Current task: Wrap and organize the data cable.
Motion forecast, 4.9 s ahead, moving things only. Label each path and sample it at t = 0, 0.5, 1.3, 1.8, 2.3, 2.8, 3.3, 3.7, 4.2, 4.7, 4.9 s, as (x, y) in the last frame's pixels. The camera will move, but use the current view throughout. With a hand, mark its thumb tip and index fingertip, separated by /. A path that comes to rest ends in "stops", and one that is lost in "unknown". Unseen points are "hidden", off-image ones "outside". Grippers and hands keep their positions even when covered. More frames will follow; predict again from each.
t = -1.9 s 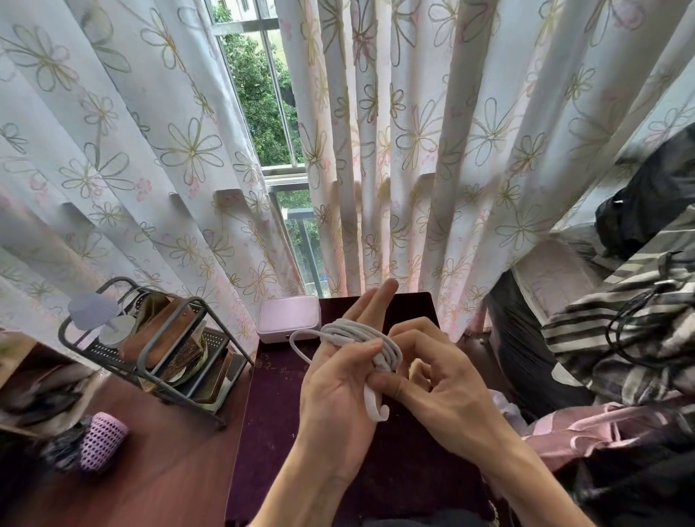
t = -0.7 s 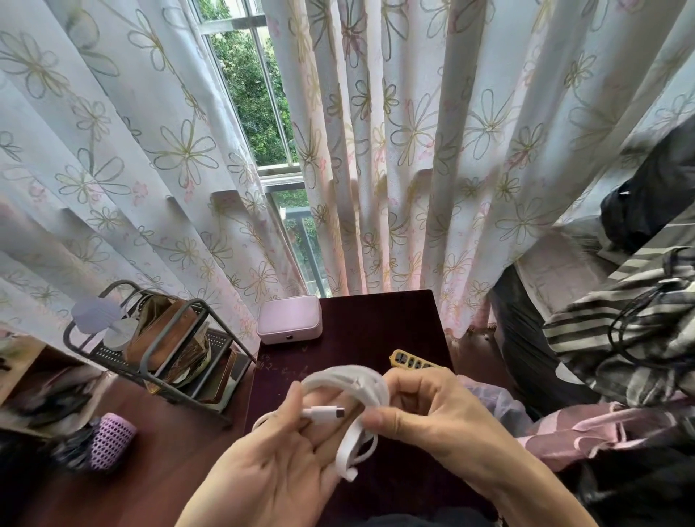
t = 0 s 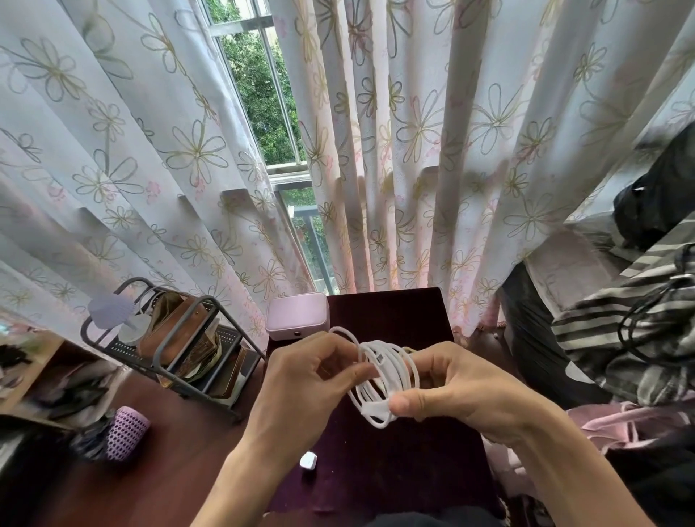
white data cable: (386, 378) (392, 370) (381, 382) (390, 366) (377, 356) (370, 346) (370, 342) (372, 329) (372, 335) (380, 381) (390, 408)
left hand: (378, 367)/(366, 366) (383, 396)/(390, 391) (373, 408)/(371, 441) (378, 392)/(382, 383) (392, 384)/(387, 372) (368, 360)/(376, 363) (362, 357)/(376, 360) (356, 347)/(367, 348) (358, 358)/(370, 362) (364, 372)/(387, 387) (344, 383)/(354, 396)
right hand: (381, 406)/(370, 402) (381, 392)/(371, 381) (381, 397)/(383, 407) (379, 395)/(372, 374) (372, 398)/(382, 404) (376, 369)/(372, 360) (371, 391)/(361, 381) (373, 387)/(367, 369) (370, 375)/(381, 375) (379, 388)/(381, 369) (395, 384)/(388, 389)

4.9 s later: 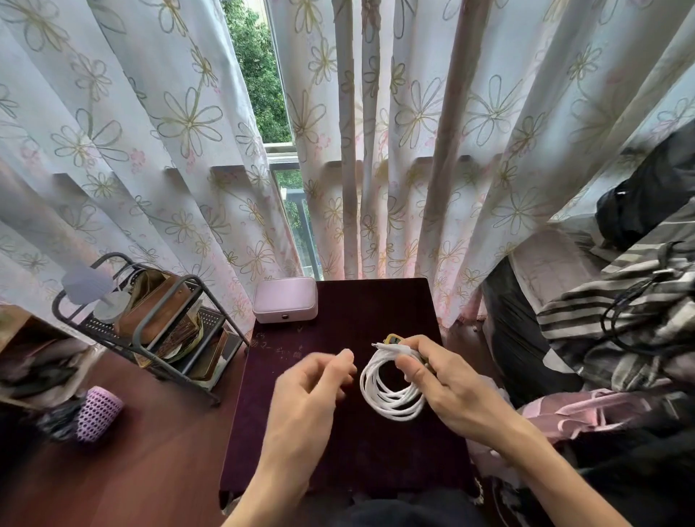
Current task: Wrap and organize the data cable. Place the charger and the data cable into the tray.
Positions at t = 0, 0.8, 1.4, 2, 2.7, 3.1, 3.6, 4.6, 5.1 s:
white data cable: (392, 384) (398, 426) (381, 452) (377, 440) (379, 436) (252, 499) outside outside outside
white charger cube: hidden hidden (284, 421) (291, 436) (292, 512) outside outside outside outside
left hand: (354, 356)/(360, 370) (390, 393)/(395, 410) (370, 419)/(379, 436) (301, 439)/(282, 434) (303, 512)/(292, 505) outside outside outside outside
right hand: (398, 361)/(390, 366) (389, 396)/(376, 393) (381, 434)/(377, 433) (385, 432)/(381, 446) (388, 430)/(386, 441) (257, 485)/(266, 502) outside outside outside

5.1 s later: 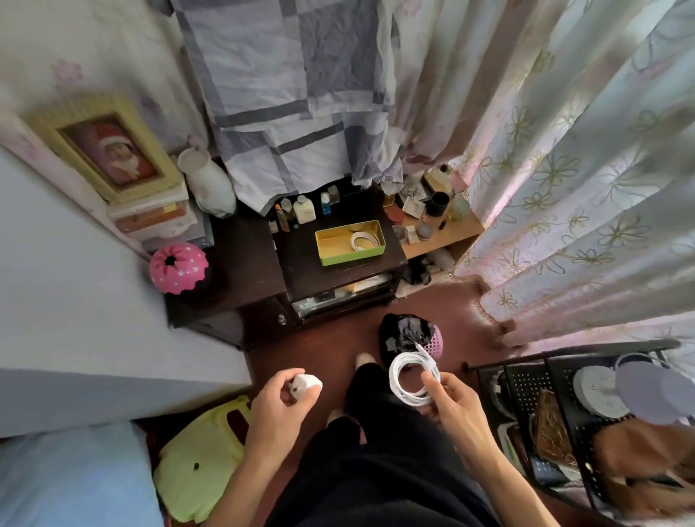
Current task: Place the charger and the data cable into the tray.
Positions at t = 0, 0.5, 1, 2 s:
white data cable: (414, 377) (410, 274) (386, 233) (362, 233)
white charger cube: (305, 387) (324, 286) (319, 224) (330, 233)
left hand: (317, 390)/(306, 377) (335, 289)/(324, 282) (329, 234)/(321, 226) (337, 237)/(329, 237)
right hand: (424, 376)/(416, 386) (419, 266)/(415, 286) (395, 227)/(398, 236) (371, 228)/(374, 232)

